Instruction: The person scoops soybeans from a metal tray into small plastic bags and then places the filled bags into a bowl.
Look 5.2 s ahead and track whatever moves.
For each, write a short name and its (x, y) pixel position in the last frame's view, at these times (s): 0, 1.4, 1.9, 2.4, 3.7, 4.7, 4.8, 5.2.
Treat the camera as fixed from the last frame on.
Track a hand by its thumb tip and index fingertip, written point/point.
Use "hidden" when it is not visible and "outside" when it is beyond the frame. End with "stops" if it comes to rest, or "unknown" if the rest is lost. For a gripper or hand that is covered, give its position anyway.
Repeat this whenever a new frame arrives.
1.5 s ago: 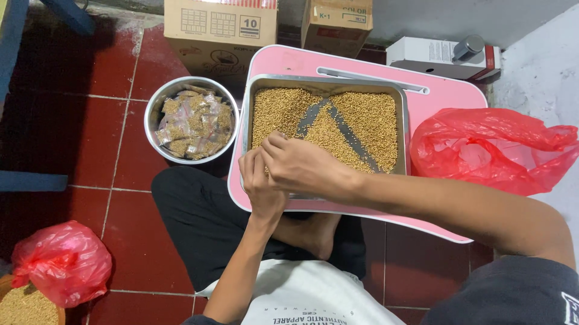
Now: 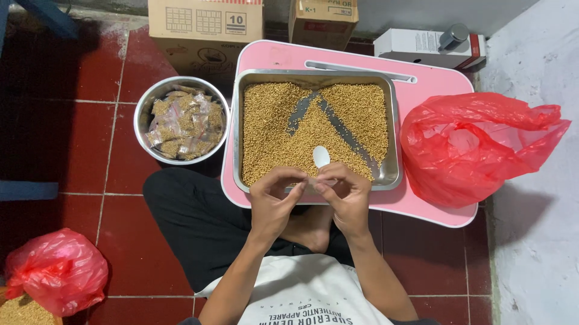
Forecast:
small clear plastic bag: (309, 184) (163, 132) (160, 132) (158, 133) hidden hidden hidden hidden
small clear plastic bag: hidden hidden hidden hidden hidden (328, 172) (329, 174) (321, 181)
left hand: (307, 183)/(306, 174) (158, 133)/(151, 126) (161, 132)/(148, 124) (157, 137)/(145, 128) (164, 141)/(156, 131) (316, 183)/(338, 159) (317, 185)/(338, 160) (318, 203)/(332, 175)

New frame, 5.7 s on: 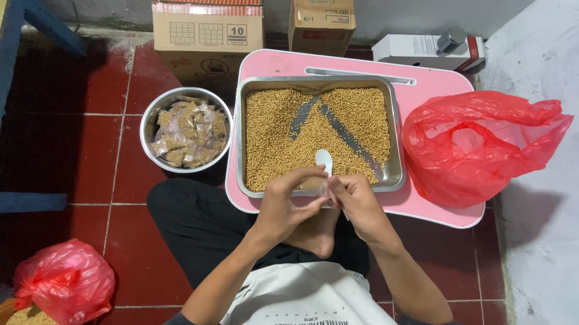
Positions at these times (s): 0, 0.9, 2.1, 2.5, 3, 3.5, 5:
white plastic spoon: (325, 164) (327, 170) (293, 126) (289, 142) (312, 135) (330, 139) (327, 166)
small clear plastic bag: (317, 189) (247, 176) (260, 187) (256, 184) (288, 165) (310, 162) (289, 163)
left hand: (326, 200)/(326, 174) (259, 184)/(243, 163) (268, 194)/(254, 172) (267, 190)/(246, 168) (297, 169)/(279, 142) (317, 166)/(302, 136) (309, 165)/(282, 137)
right hand: (331, 171)/(339, 204) (331, 180)/(338, 182) (296, 117)/(299, 120) (292, 136)/(291, 139) (323, 124)/(318, 129) (337, 127)/(333, 134) (331, 180)/(335, 171)

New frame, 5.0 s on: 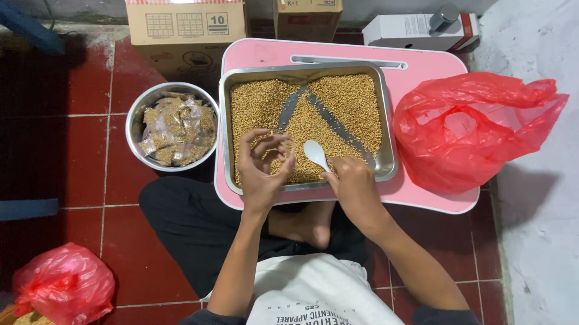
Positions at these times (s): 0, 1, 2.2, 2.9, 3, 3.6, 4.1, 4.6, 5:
small clear plastic bag: (279, 157) (301, 168) (159, 142) hidden hidden hidden hidden hidden hidden
small clear plastic bag: hidden hidden hidden (472, 113) (465, 126) (341, 177) (321, 178) (309, 175) (328, 186)
left hand: (300, 158)/(270, 130) (305, 167)/(291, 161) (151, 136)/(137, 130) (157, 150)/(144, 139) (150, 151)/(135, 144) (336, 177)/(335, 163) (308, 180)/(312, 176) (313, 196)/(314, 192) (323, 210)/(326, 198)
right hand: (324, 172)/(329, 162) (307, 169)/(311, 163) (456, 102)/(457, 107) (470, 110)/(495, 95) (460, 125)/(491, 108) (345, 175)/(376, 128) (330, 174)/(326, 165) (323, 190)/(326, 188) (326, 205)/(326, 205)

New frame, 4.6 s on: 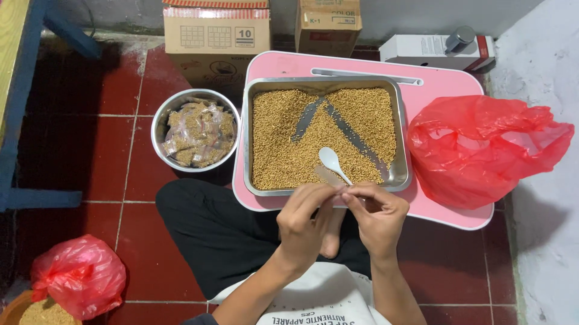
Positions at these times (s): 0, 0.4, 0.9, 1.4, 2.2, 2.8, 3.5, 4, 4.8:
white plastic spoon: (335, 167) (335, 167) (335, 167) (335, 167) (335, 167) (335, 167) (335, 167) (336, 169) (320, 98)
small clear plastic bag: (330, 178) (348, 188) (346, 181) (347, 179) (338, 177) (338, 185) (340, 199) (281, 183) (294, 198)
left hand: (334, 197)/(335, 193) (342, 212)/(345, 200) (340, 211)/(341, 198) (342, 209)/(343, 196) (343, 198)/(344, 196) (341, 202)/(340, 195) (333, 206)/(341, 201) (288, 190)/(281, 175) (301, 204)/(294, 190)
right hand: (342, 194)/(345, 192) (346, 206)/(345, 207) (348, 201)/(347, 201) (349, 200)/(349, 197) (349, 195)/(346, 193) (352, 195)/(354, 199) (340, 202)/(337, 194) (340, 179)/(346, 176) (324, 86)/(332, 90)

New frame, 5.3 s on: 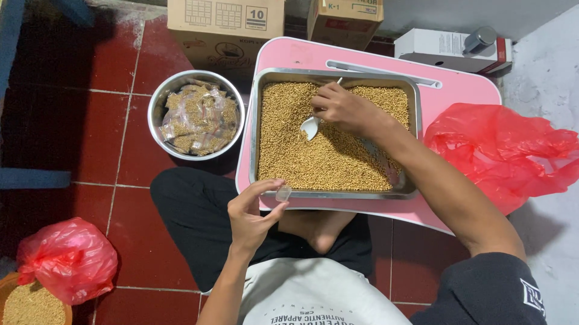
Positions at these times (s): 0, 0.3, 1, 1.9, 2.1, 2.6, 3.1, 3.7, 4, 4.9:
white plastic spoon: (313, 123) (307, 138) (352, 134) (371, 146) (369, 150) (363, 167) (343, 170) stops
small clear plastic bag: (282, 193) (276, 184) (320, 160) (339, 165) (340, 163) (320, 161) (332, 186) (330, 206) (328, 215) (178, 136)
left hand: (290, 200)/(280, 184) (287, 192)/(272, 174) (328, 164)/(316, 139) (351, 167)/(336, 138) (351, 167)/(336, 140) (336, 165)/(308, 138) (340, 204)/(324, 162) (334, 206)/(322, 188) (330, 212)/(319, 197) (183, 138)/(160, 129)
right hand: (318, 115)/(319, 115) (309, 128)/(308, 130) (367, 121)/(358, 126) (382, 132)/(383, 139) (378, 139)/(383, 142) (375, 179)/(375, 171) (339, 187)/(341, 167) (334, 203)/(338, 201) (332, 212)/(335, 216) (457, 145)/(479, 143)

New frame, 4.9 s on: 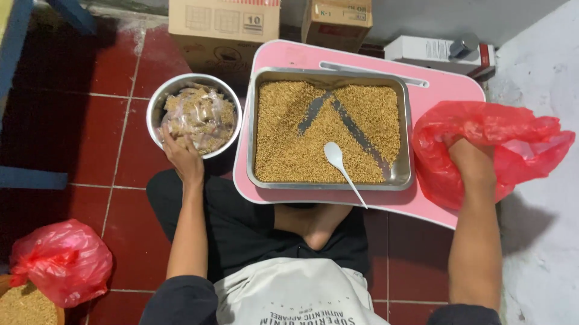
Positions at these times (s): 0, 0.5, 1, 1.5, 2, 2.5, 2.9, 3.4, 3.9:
small clear plastic bag: hidden hidden (487, 143) (436, 178) (325, 199) (323, 189) (351, 189) (359, 184) (364, 190)
left hand: (183, 134)/(161, 124) (182, 137)/(172, 131) (185, 137)/(185, 135) (175, 149)/(174, 144) (329, 205)/(327, 204) (335, 197)/(323, 189) (344, 209)/(345, 201) (354, 195)/(355, 184) (358, 191)/(372, 186)
right hand: (446, 140)/(466, 138) (468, 135)/(480, 128) (502, 140)/(500, 133) (457, 176)/(459, 174) (340, 205)/(337, 191) (340, 201)/(337, 198) (346, 205)/(344, 205) (362, 194)/(364, 192) (361, 189)/(355, 184)

